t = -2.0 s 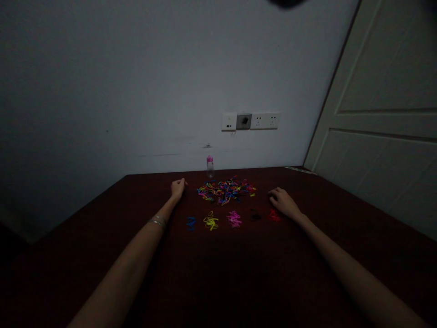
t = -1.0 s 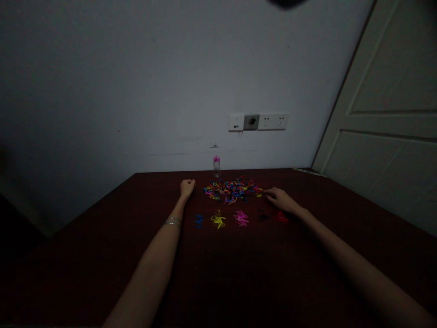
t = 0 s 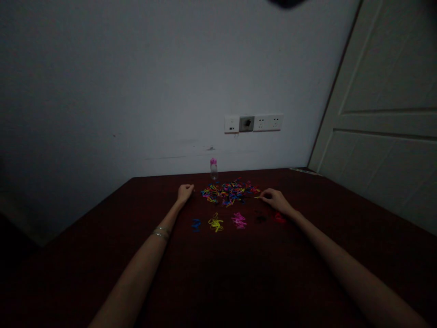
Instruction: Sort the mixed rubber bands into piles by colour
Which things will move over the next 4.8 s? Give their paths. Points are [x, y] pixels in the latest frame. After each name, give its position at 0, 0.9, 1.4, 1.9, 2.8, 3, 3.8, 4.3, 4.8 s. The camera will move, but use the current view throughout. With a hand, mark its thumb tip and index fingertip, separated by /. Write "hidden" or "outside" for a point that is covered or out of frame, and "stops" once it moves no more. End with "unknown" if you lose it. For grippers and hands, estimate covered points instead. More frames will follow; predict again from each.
yellow rubber band: [258, 197] [216, 218] hidden hidden hidden hidden hidden hidden hidden
left hand: [194, 185]/[194, 192] [194, 186]/[194, 193] [198, 191]/[198, 190] [200, 193]/[201, 193] [201, 188]/[202, 189] [202, 189]/[203, 189] [203, 189]/[206, 187] [202, 188]/[205, 187] [200, 190]/[204, 190]
right hand: [262, 197]/[261, 198] [218, 218]/[215, 219] [253, 187]/[248, 183] [274, 191]/[272, 189] stops

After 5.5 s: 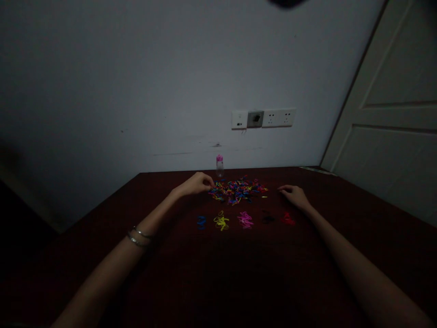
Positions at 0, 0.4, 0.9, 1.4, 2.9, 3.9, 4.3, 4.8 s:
blue rubber band: [214, 189] [200, 217] hidden hidden hidden hidden hidden hidden
yellow rubber band: [264, 197] [264, 197] [264, 197] [264, 197] [252, 194] hidden hidden hidden
left hand: [209, 188]/[214, 189] [196, 215]/[201, 217] [204, 189]/[206, 187] [201, 181]/[202, 180] [203, 184]/[206, 184] [204, 184]/[206, 183] [210, 191]/[211, 190] [206, 192]/[209, 189]
right hand: [281, 191]/[278, 190] [282, 191]/[278, 190] [281, 191]/[277, 190] [281, 191]/[277, 191] [255, 194]/[255, 195] [278, 186]/[277, 186] [280, 188]/[278, 189] [280, 189]/[278, 190]

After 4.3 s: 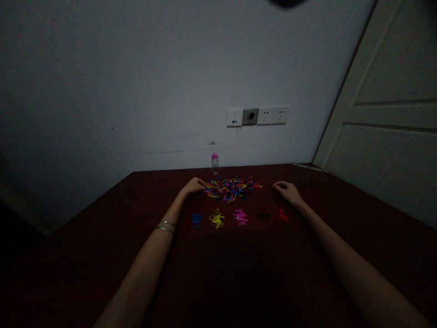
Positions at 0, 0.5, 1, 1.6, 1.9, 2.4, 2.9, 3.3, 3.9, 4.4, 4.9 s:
blue rubber band: [206, 189] [204, 188] [203, 188] [202, 185] [198, 193] [194, 210] hidden hidden hidden hidden hidden
left hand: [205, 189]/[207, 188] [201, 190]/[204, 187] [201, 189]/[203, 189] [200, 185]/[200, 185] [194, 193]/[197, 194] [193, 207]/[198, 206] unknown
right hand: [274, 185]/[273, 186] [274, 186]/[273, 187] [274, 186]/[272, 188] [274, 187]/[272, 188] [273, 187]/[271, 188] [273, 187]/[271, 188] [274, 187]/[271, 188] [272, 188]/[269, 188] [245, 200]/[247, 199] [248, 196]/[247, 198] [248, 191]/[247, 192]

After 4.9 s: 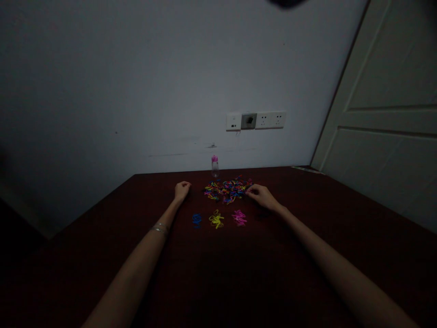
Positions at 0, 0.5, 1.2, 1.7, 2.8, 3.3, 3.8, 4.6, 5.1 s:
yellow rubber band: [246, 193] [212, 216] hidden hidden hidden hidden hidden hidden hidden
black rubber band: hidden hidden hidden [203, 191] [241, 196] [246, 195] hidden hidden hidden
left hand: [189, 185]/[191, 185] [189, 185]/[192, 185] [193, 187]/[195, 186] [202, 192]/[202, 190] [237, 195]/[239, 196] [241, 197]/[244, 196] [191, 181]/[193, 178] [194, 184]/[196, 183] [194, 184]/[197, 184]
right hand: [247, 193]/[247, 194] [212, 214]/[212, 215] [249, 192]/[246, 193] [271, 192]/[269, 193] [271, 193]/[268, 194] [270, 193]/[268, 194] [271, 194]/[268, 194] [265, 192]/[262, 189] [260, 189]/[260, 189]

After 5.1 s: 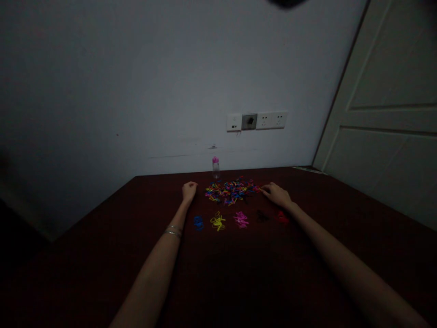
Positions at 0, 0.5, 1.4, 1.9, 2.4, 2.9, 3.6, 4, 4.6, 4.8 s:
yellow rubber band: [261, 190] [263, 190] [218, 216] hidden hidden hidden hidden hidden hidden hidden
yellow rubber band: hidden hidden hidden [207, 189] [206, 190] [207, 189] [210, 190] [215, 215] hidden hidden
left hand: [196, 185]/[198, 185] [196, 186]/[198, 185] [196, 185]/[199, 185] [205, 190]/[206, 188] [207, 191]/[207, 190] [207, 189]/[207, 189] [209, 189]/[210, 191] [214, 210]/[216, 209] [214, 190]/[213, 194] [207, 185]/[207, 190]
right hand: [262, 191]/[261, 190] [264, 189]/[263, 190] [223, 218]/[219, 217] [241, 195]/[237, 194] [276, 186]/[274, 186] [280, 188]/[278, 189] [279, 190]/[277, 190] [279, 191]/[277, 191] [264, 191]/[263, 192] [250, 199]/[252, 199]

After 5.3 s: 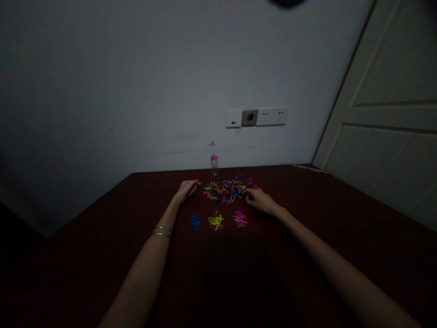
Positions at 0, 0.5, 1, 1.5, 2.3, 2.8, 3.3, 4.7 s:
black rubber band: [245, 197] [258, 201] hidden hidden hidden hidden hidden hidden
black rubber band: hidden hidden hidden [249, 192] [255, 203] hidden hidden hidden
left hand: [198, 180]/[201, 185] [198, 181]/[201, 185] [198, 182]/[200, 185] [199, 183]/[201, 187] [201, 187]/[203, 191] [202, 187]/[203, 187] [203, 190]/[205, 190] [205, 191]/[206, 193]
right hand: [248, 201]/[243, 197] [262, 200]/[257, 199] [262, 193]/[259, 192] [253, 194]/[248, 189] [263, 207]/[256, 203] [278, 198]/[275, 193] stops

